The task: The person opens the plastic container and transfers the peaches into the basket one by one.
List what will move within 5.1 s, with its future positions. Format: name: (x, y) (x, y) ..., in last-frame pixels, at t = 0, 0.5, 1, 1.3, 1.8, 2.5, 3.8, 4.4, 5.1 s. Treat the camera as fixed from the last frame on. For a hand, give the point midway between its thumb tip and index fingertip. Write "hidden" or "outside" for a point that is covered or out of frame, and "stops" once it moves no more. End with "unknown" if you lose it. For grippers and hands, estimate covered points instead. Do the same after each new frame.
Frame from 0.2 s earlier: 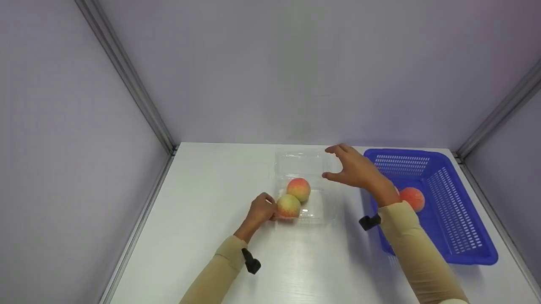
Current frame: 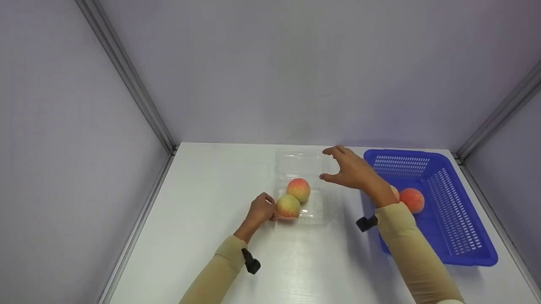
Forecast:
right hand: (322, 165) (316, 168) (311, 171) (309, 172) (304, 175) (299, 180) (296, 187) stops

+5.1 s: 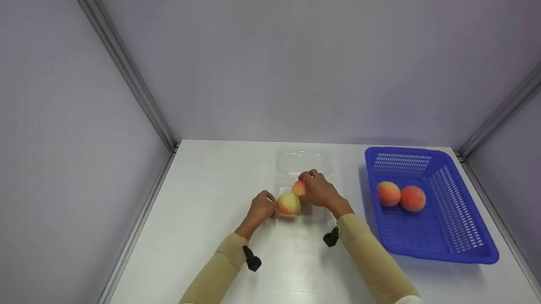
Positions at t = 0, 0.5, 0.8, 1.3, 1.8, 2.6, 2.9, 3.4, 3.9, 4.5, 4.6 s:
right hand: (300, 187) (301, 189) (301, 191) (300, 194) stops

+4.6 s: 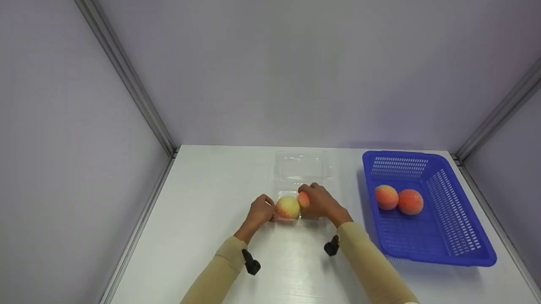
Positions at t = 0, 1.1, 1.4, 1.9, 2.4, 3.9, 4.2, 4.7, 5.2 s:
red and yellow peach: (309, 200) (310, 196) (309, 195) (309, 192) (311, 190) (318, 187) (320, 187) (326, 185) (331, 183)
right hand: (299, 201) (302, 196) (302, 194) (302, 192) (303, 191) (309, 188) (312, 187) (317, 186) (322, 184)

